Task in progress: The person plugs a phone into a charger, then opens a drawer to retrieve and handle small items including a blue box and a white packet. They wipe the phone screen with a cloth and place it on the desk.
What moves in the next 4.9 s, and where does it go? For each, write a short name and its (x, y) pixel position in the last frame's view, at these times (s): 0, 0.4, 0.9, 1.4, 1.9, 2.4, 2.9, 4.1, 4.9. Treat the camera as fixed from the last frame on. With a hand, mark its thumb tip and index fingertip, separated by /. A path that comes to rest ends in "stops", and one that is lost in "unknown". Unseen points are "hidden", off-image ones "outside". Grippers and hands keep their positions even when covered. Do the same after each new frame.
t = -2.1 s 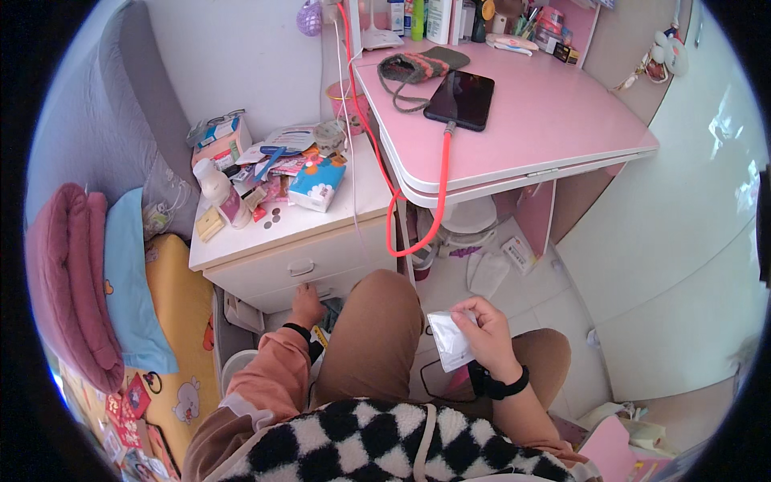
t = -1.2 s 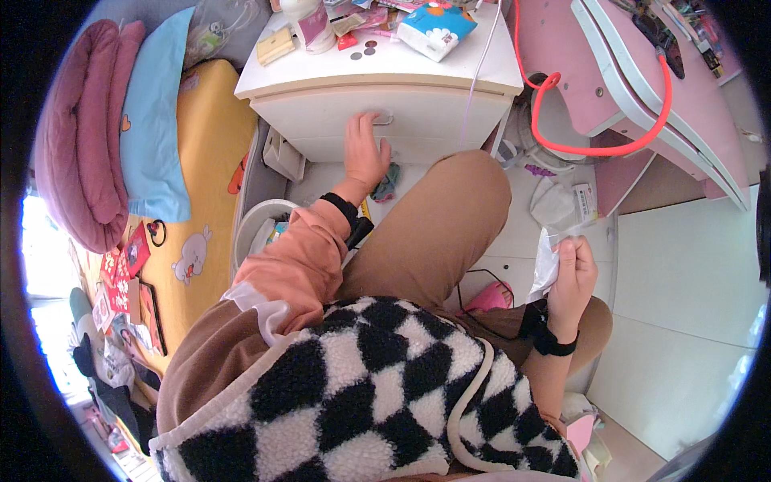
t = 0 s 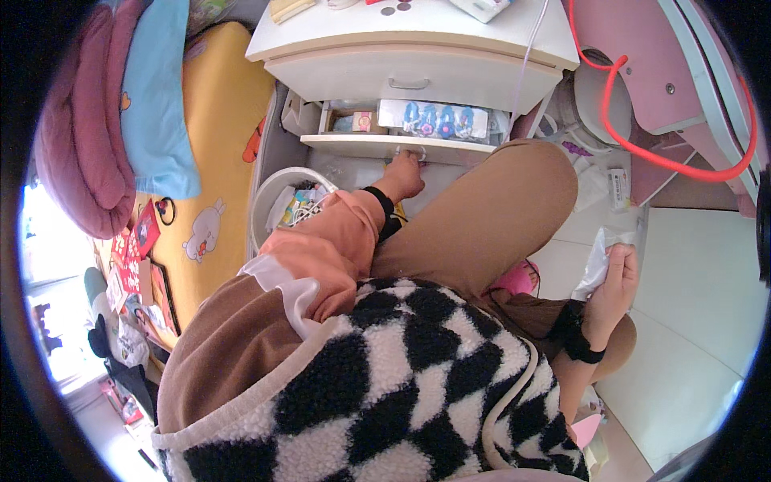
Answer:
small white plastic packet: (596, 264) (593, 258) (598, 259) (599, 270) (595, 268) (593, 268) (592, 270) (566, 282) (534, 279)
white lower drawer: (404, 140) (401, 160) (403, 172) (421, 204) (457, 193) stops
teal box base: hidden hidden hidden hidden hidden hidden hidden (560, 220) (549, 232)
teal box lid: hidden hidden hidden (354, 94) (354, 94) hidden hidden (570, 218) (575, 203)
left hand: (418, 177)/(414, 160) (423, 204)/(412, 191) (393, 176)/(381, 162) (392, 177)/(378, 167) (353, 97)/(341, 97) (376, 96)/(355, 90) (372, 90)/(347, 81) (535, 228)/(578, 179) (549, 237)/(574, 171)
right hand: (620, 247)/(608, 258) (618, 241)/(607, 253) (622, 244)/(610, 256) (625, 256)/(612, 266) (622, 254)/(612, 263) (616, 252)/(608, 261) (616, 252)/(606, 259) (581, 257)/(593, 234) (538, 250)/(578, 200)

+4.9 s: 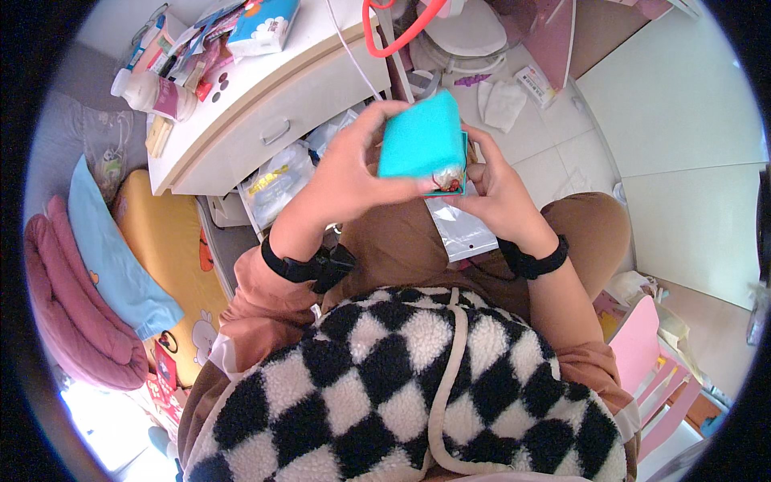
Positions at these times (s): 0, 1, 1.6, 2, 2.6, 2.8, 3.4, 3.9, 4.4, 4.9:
teal box base: (447, 177) (433, 152) (445, 159) (435, 158) (427, 151) (427, 151) (434, 152) (435, 153) (437, 152) (453, 155)
teal box lid: (422, 140) (228, 83) (224, 88) (224, 88) (224, 88) (224, 88) (224, 88) (223, 84) (199, 71) (417, 155)
red and black cord jewelry: (451, 183) (451, 183) (451, 183) (438, 164) (417, 138) (373, 124) (187, 100) (190, 123) (195, 148) (197, 105)
left hand: (423, 185)/(415, 110) (244, 97)/(207, 77) (431, 157)/(459, 135) (430, 154)/(442, 135) (403, 121)/(396, 115) (348, 93)/(359, 101) (203, 85)/(187, 84) (236, 97)/(203, 88) (196, 86)/(204, 79) (406, 200)/(398, 116)
right hand: (448, 199)/(456, 130) (449, 192)/(464, 122) (450, 197)/(465, 120) (451, 197)/(464, 120) (450, 196)/(466, 118) (451, 198)/(466, 118) (466, 204)/(481, 121) (463, 205)/(470, 131) stops

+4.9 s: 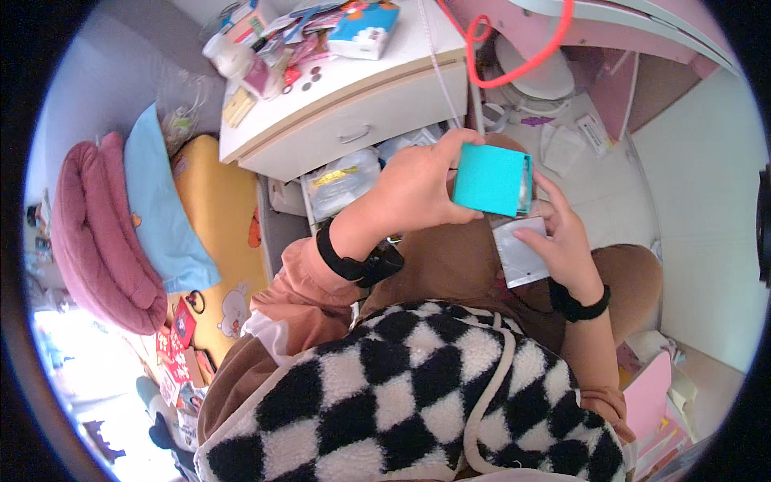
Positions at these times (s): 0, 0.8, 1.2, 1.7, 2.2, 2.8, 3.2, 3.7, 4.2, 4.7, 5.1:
small white plastic packet: (522, 251) (526, 266) (539, 259) (548, 259) (537, 260) (521, 232) (513, 227) (506, 229) (505, 229) (509, 224) (510, 222)
teal box base: (518, 186) (499, 187) (502, 187) (502, 187) (502, 187) (500, 187) (499, 180) (361, 175) (331, 182) (326, 175) (333, 164)
teal box lid: (489, 180) (497, 182) (502, 184) (502, 184) (502, 184) (499, 182) (495, 177) (355, 167) (327, 175) (324, 171) (331, 162)
red and black cord jewelry: (288, 88) (288, 88) (288, 88) (286, 90) (285, 92) (407, 235) (420, 237) hidden hidden hidden hidden
left hand: (474, 217)/(480, 141) (493, 212)/(482, 147) (494, 229)/(467, 140) (314, 93)/(306, 90) (289, 93)/(280, 98) (440, 180)/(447, 183) (462, 174)/(458, 193) (344, 174)/(338, 190) (315, 174)/(316, 190) (313, 171)/(319, 183) (318, 162)/(322, 169)
right hand: (517, 233)/(533, 171) (520, 255)/(524, 184) (532, 240)/(532, 209) (543, 239)/(545, 233) (533, 246)/(538, 237) (525, 236)/(530, 232) (517, 233)/(523, 226) (510, 231)/(516, 226) (510, 231)/(517, 225) (514, 229)/(520, 223) (515, 225)/(520, 221)

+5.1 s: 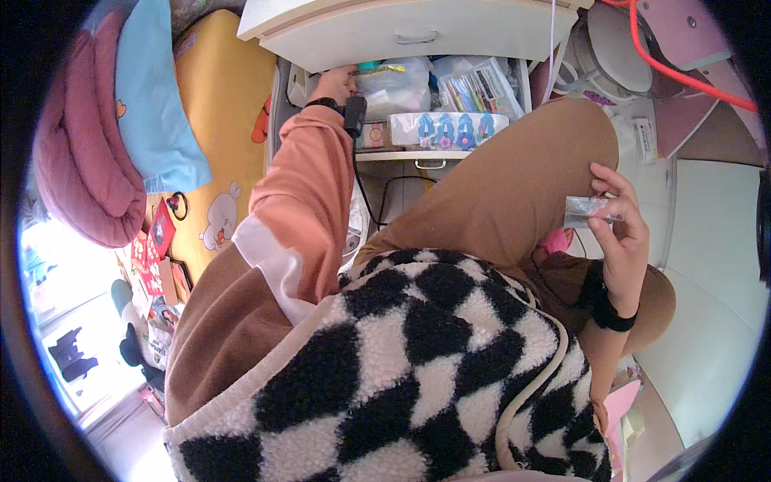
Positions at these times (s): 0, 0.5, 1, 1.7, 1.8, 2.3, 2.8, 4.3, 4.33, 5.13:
small white plastic packet: (585, 211) (587, 209) (586, 206) (583, 260) (583, 274) (587, 296) (611, 278) (583, 197) stops
red and black cord jewelry: hidden hidden hidden hidden hidden hidden hidden (599, 179) (599, 178) (611, 199)
left hand: (352, 62)/(355, 70) (358, 59)/(356, 70) (379, 66)/(358, 71) (545, 190)/(550, 175) (587, 254)/(588, 233) (591, 269)/(583, 251) (589, 265)/(594, 256) (571, 131)/(574, 145) (570, 132)/(576, 145) (583, 156)/(610, 114)
right hand: (590, 218)/(596, 216) (592, 219)/(597, 215) (590, 215)/(596, 212) (593, 236)/(594, 237) (597, 247)/(601, 249) (598, 290)/(601, 260) (643, 281)/(613, 224) (557, 212)/(597, 170) (557, 212)/(596, 170) (562, 204)/(602, 166)

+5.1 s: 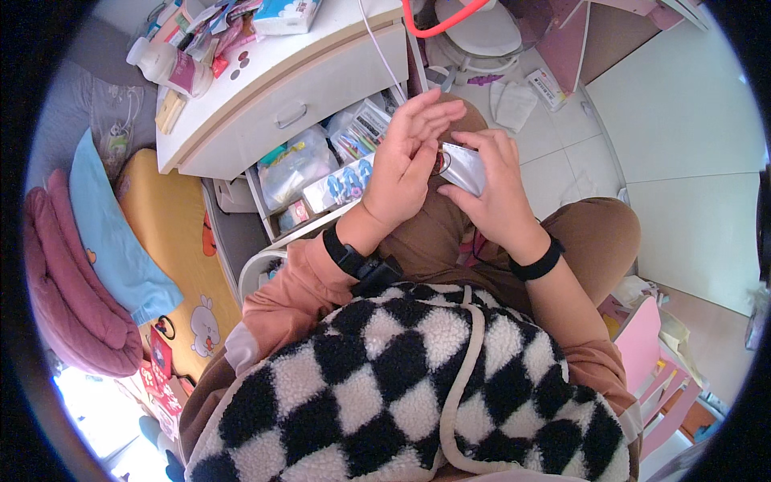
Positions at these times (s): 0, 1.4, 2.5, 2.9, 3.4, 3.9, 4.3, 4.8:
small white plastic packet: (461, 167) (442, 159) (452, 163) (450, 165) (447, 165) (444, 167) (442, 168) (418, 176)
red and black cord jewelry: (441, 160) (423, 164) (413, 163) (414, 167) (435, 176) (421, 170) (419, 176) (393, 188)
left hand: (436, 139)/(438, 92) (415, 158)/(438, 119) (427, 167)/(413, 150) (412, 157)/(403, 154) (427, 169)/(421, 163) (419, 169)/(424, 152) (408, 164)/(416, 151) (402, 181)/(398, 154)
right hand: (448, 188)/(460, 136) (452, 174)/(456, 165) (457, 174)/(463, 174) (458, 172)/(463, 170) (452, 176)/(461, 171) (449, 180)/(454, 175) (452, 179)/(454, 174) (430, 195)/(434, 190)

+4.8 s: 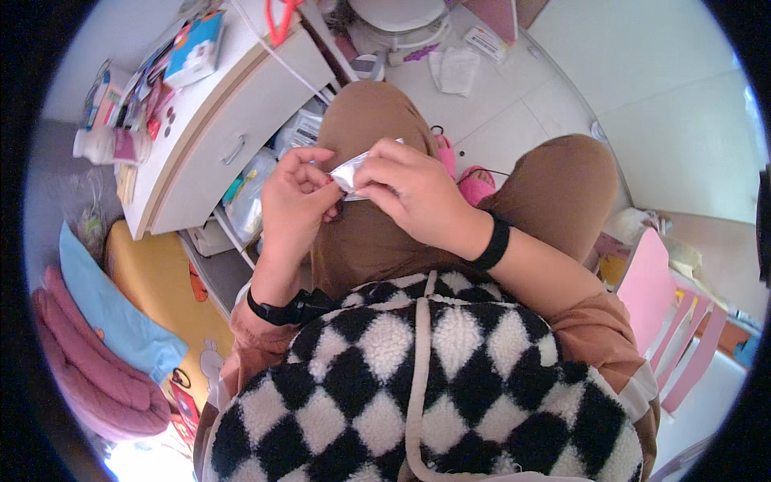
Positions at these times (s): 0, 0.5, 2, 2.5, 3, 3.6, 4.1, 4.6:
small white plastic packet: (352, 175) (352, 173) (389, 171) (399, 205) (362, 220) (259, 236) (269, 237) hidden
left hand: (340, 184)/(329, 158) (345, 177)/(342, 164) (359, 178)/(365, 143) (361, 174)/(369, 162) (349, 180)/(347, 159) (244, 245)/(246, 240) (271, 238)/(258, 249) (300, 232)/(288, 236)
right hand: (367, 191)/(369, 185) (367, 191)/(371, 183) (384, 159)/(382, 129) (397, 158)/(384, 151) (385, 182)/(371, 180) (420, 134)/(405, 127) (414, 143)/(401, 137) (410, 149)/(398, 142)

